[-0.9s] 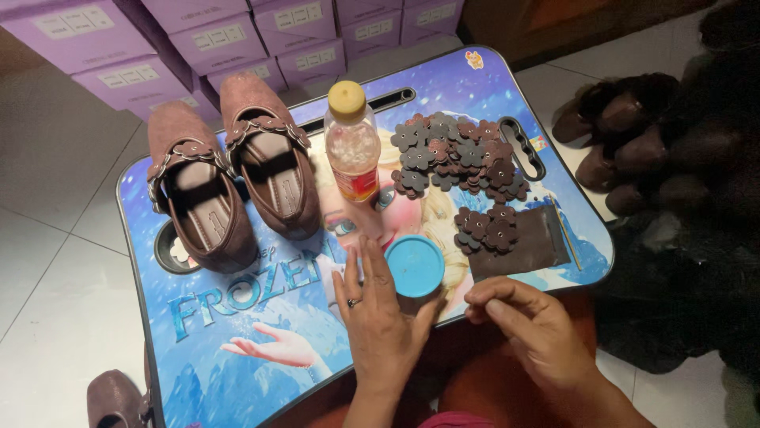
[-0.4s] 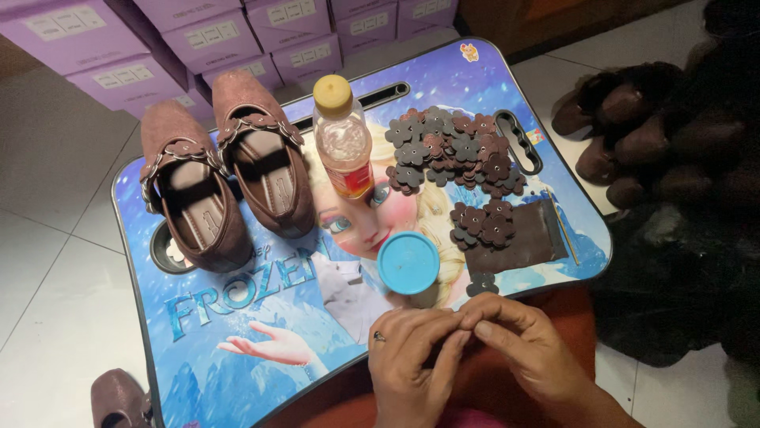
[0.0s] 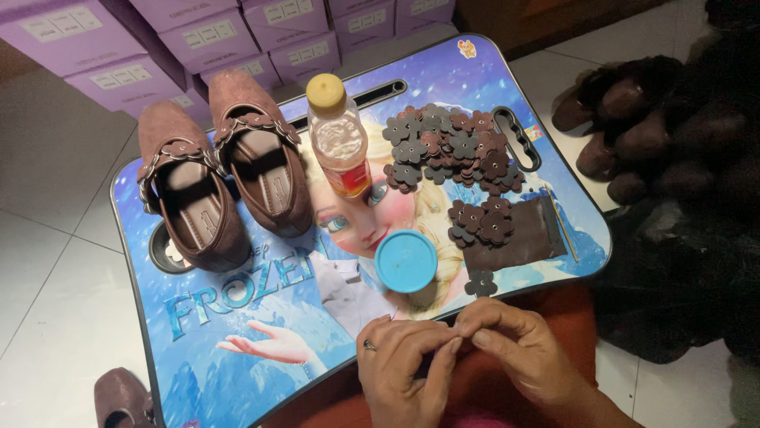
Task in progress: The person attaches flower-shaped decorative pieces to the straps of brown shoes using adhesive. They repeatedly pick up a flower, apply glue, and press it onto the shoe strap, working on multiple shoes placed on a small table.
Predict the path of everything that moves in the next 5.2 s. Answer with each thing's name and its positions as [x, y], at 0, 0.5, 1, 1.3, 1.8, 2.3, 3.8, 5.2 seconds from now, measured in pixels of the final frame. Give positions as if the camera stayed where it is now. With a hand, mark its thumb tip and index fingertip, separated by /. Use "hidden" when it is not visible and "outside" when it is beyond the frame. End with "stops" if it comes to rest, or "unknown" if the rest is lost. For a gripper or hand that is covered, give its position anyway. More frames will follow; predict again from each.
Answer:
left hand: [456, 343]/[449, 336] [437, 341]/[434, 343] [443, 332]/[440, 323] [442, 330]/[432, 327] [462, 353]/[454, 348] [474, 356]/[464, 350] [438, 361]/[436, 356] [343, 314]/[315, 291]
right hand: [479, 336]/[468, 336] [490, 337]/[460, 326] [479, 356]/[453, 325] [476, 353]/[453, 319] [480, 356]/[456, 307] [577, 374]/[458, 292] outside/[455, 313] [392, 301]/[380, 234]

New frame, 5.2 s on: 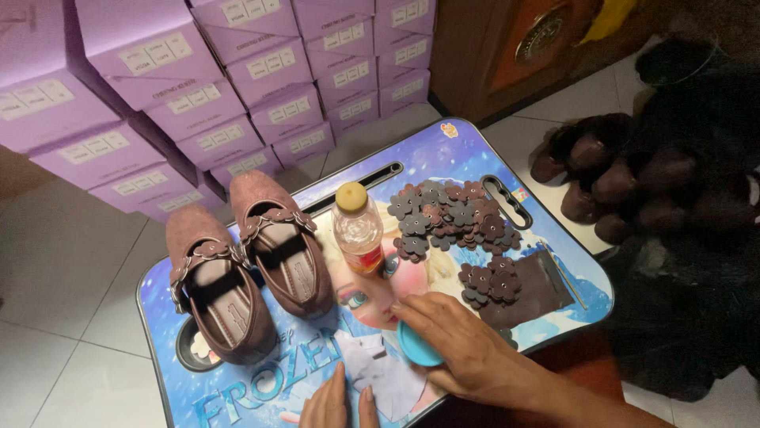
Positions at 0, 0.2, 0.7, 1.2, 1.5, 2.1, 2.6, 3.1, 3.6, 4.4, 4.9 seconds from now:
small plastic tub with blue lid: [419, 341] [431, 369] outside [439, 414] [473, 364] [464, 136] stops
scrap of white paper: [380, 373] [380, 373] [380, 373] [380, 373] [380, 373] [380, 373] [380, 373] [380, 373] [380, 373] [413, 306] hidden
left hand: [365, 389]/[334, 367] [357, 393]/[323, 371] outside/[411, 388] [419, 407]/[413, 372] [414, 394]/[396, 350] outside/[353, 376] [387, 413]/[358, 377] [250, 413]/[253, 395] [269, 420]/outside [306, 400]/[303, 408] [317, 383]/[310, 389]
right hand: [419, 369]/[400, 304] [428, 406]/[416, 324] [461, 411]/[438, 385] outside/[447, 362] [475, 405]/[457, 305] [432, 151]/[467, 86] [461, 341]/[464, 349] [485, 396]/[476, 374] [469, 374]/[468, 355] [429, 280]/[418, 276] [355, 185]/[351, 167]

